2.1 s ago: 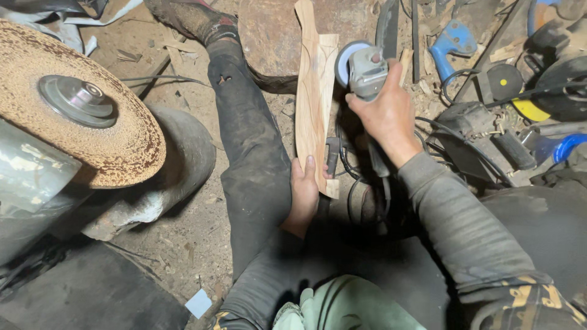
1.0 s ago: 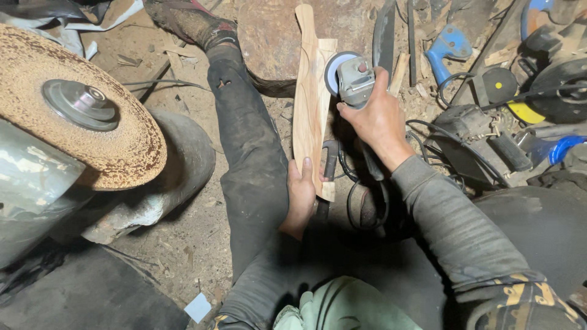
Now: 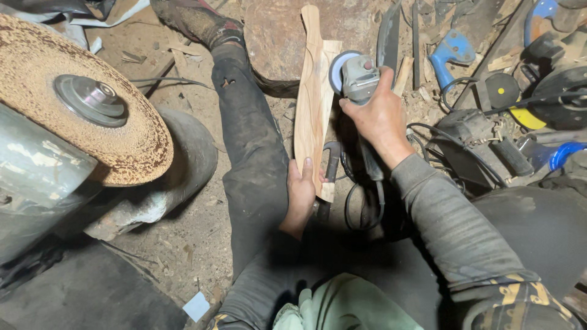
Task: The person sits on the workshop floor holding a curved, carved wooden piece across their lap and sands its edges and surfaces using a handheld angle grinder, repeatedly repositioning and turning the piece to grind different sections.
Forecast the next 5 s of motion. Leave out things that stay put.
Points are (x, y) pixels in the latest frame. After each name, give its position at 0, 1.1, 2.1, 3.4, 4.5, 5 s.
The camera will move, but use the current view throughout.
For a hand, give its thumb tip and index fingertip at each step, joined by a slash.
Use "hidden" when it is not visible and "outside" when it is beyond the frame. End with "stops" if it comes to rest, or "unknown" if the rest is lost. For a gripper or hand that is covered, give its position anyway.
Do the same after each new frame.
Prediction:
curved carved wooden piece: (312, 106) (293, 123) (291, 126) (285, 125) (290, 120) (290, 127)
handheld angle grinder: (361, 96) (329, 162) (355, 126) (330, 148) (320, 165) (362, 114)
left hand: (308, 159)/(311, 164) (263, 162)/(264, 175) (260, 162)/(258, 174) stops
right hand: (345, 103)/(383, 71) (321, 179)/(341, 130) (337, 140)/(368, 97) (319, 169)/(341, 118) (312, 184)/(327, 131) (339, 124)/(372, 83)

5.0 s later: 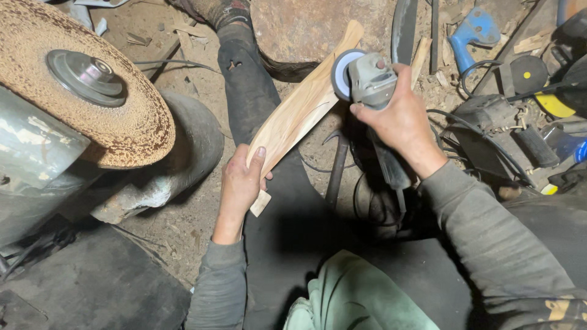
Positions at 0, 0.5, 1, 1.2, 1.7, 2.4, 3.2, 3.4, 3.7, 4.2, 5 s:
curved carved wooden piece: (298, 112) (297, 115) (300, 104) (292, 115) (295, 111) (320, 86) stops
handheld angle grinder: (374, 99) (354, 119) (330, 155) (341, 146) (339, 153) (373, 128) (363, 137) (361, 136) (361, 131) (362, 125) (365, 109)
left hand: (262, 147)/(264, 159) (264, 150)/(266, 162) (267, 151)/(271, 164) (267, 153)/(271, 165) (268, 152)/(274, 165) (314, 142)/(320, 147) (315, 144)/(320, 151) stops
right hand: (349, 110)/(386, 65) (339, 135)/(367, 90) (322, 176)/(345, 123) (329, 164)/(356, 114) (327, 172)/(352, 123) (354, 140)/(395, 101) (348, 151)/(385, 110) (348, 151)/(384, 109) (347, 146)/(384, 105) (346, 138)/(384, 98) (348, 118)/(389, 86)

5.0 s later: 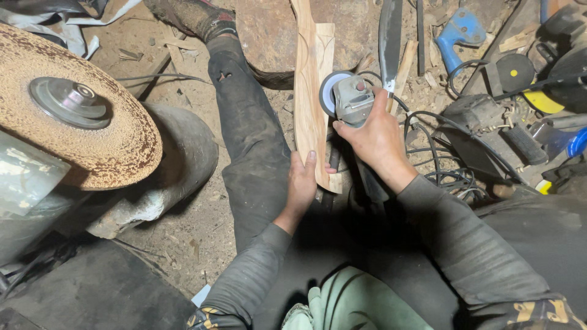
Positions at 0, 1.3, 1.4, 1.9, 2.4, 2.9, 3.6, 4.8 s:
curved carved wooden piece: (309, 93) (310, 95) (311, 94) (325, 100) (329, 90) (323, 26) (306, 25) (353, 140)
handheld angle grinder: (354, 115) (354, 116) (356, 113) (448, 90) (580, 139) (576, 137) (554, 128) (514, 153)
left hand: (311, 151)/(314, 153) (315, 152)/(319, 154) (315, 153)/(318, 156) (326, 148)/(337, 147) (330, 107)/(342, 107) (396, 80)/(400, 71) (299, 86)/(256, 60) (366, 121)/(372, 86)
right hand: (337, 124)/(376, 90) (339, 128)/(374, 92) (339, 124)/(376, 89) (425, 88)/(494, 45) outside (586, 120)/outside (559, 112)/outside (524, 131)/(565, 110)

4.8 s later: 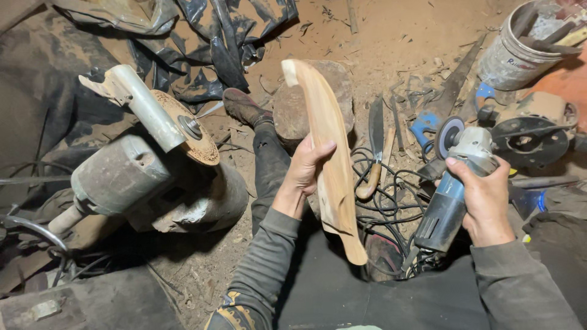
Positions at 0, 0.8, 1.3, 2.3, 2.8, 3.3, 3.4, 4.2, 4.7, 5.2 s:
curved carved wooden piece: (330, 158) (301, 177) (296, 176) (290, 183) (288, 185) (289, 186) (289, 186) (292, 184) (286, 183) (284, 181)
handheld angle grinder: (454, 182) (442, 182) (424, 180) (345, 171) (319, 199) (338, 180) (337, 182) (346, 166) (348, 135) (351, 145)
left hand: (334, 142)/(341, 129) (320, 160)/(319, 148) (295, 198)/(267, 171) (261, 225)/(235, 198) (266, 226)/(236, 200) (268, 228)/(237, 202) (268, 228)/(237, 202) (261, 225)/(235, 200) (252, 220)/(229, 194) (251, 219)/(229, 192)
right hand: (450, 161)/(480, 151) (432, 168)/(464, 154) (413, 170)/(444, 153) (335, 184)/(353, 154) (314, 212)/(329, 179) (328, 194)/(347, 164) (327, 195)/(346, 165) (335, 175)/(356, 147) (334, 140)/(354, 115) (338, 151)/(358, 126)

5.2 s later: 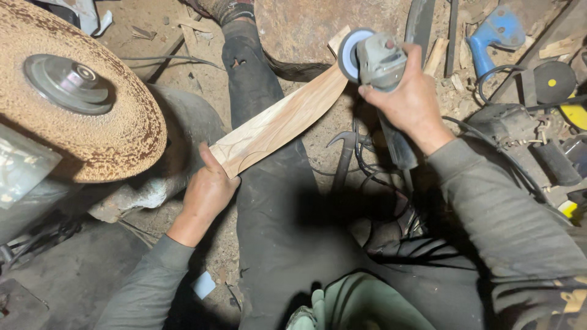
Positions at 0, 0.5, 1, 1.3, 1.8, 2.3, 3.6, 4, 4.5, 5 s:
curved carved wooden piece: (275, 124) (274, 120) (277, 119) (278, 120) (281, 123) (285, 124) (291, 130) stops
handheld angle grinder: (383, 81) (341, 143) (384, 76) (389, 33) (379, 90) (337, 158) (351, 163) (346, 170) (348, 170) (373, 134)
left hand: (235, 177)/(198, 143) (233, 175)/(197, 140) (233, 170)/(198, 137) (232, 168)/(199, 137) (241, 176)/(204, 145) (250, 182)/(209, 154) (268, 189)/(223, 165) (267, 189)/(224, 166) (268, 191)/(224, 166) (264, 189)/(220, 165)
right hand: (362, 90)/(399, 47) (330, 159)/(358, 112) (363, 89)/(401, 42) (366, 46)/outside (361, 105)/(398, 57) (326, 175)/(352, 130) (334, 182)/(363, 138) (332, 187)/(363, 144) (333, 186)/(365, 142) (351, 145)/(394, 104)

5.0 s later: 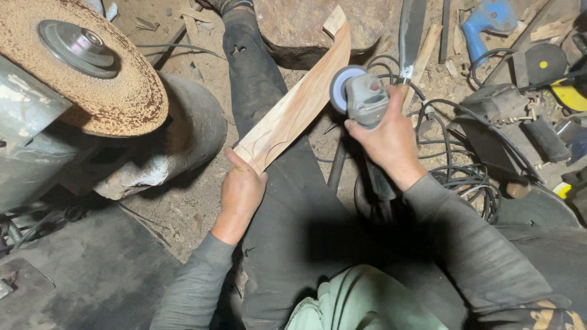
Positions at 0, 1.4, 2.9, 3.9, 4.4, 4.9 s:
curved carved wooden piece: (289, 116) (279, 110) (280, 109) (280, 107) stops
handheld angle grinder: (368, 115) (372, 74) (361, 89) (374, 63) (354, 93) (376, 6)
left hand: (263, 174)/(220, 150) (242, 162)/(206, 133) (244, 162)/(209, 136) (241, 159)/(205, 129) (237, 156)/(202, 125) (234, 151)/(201, 124)
right hand: (347, 126)/(388, 85) (352, 89)/(387, 45) (344, 102)/(379, 58) (354, 73)/(391, 27) (339, 110)/(370, 65) (353, 14)/outside

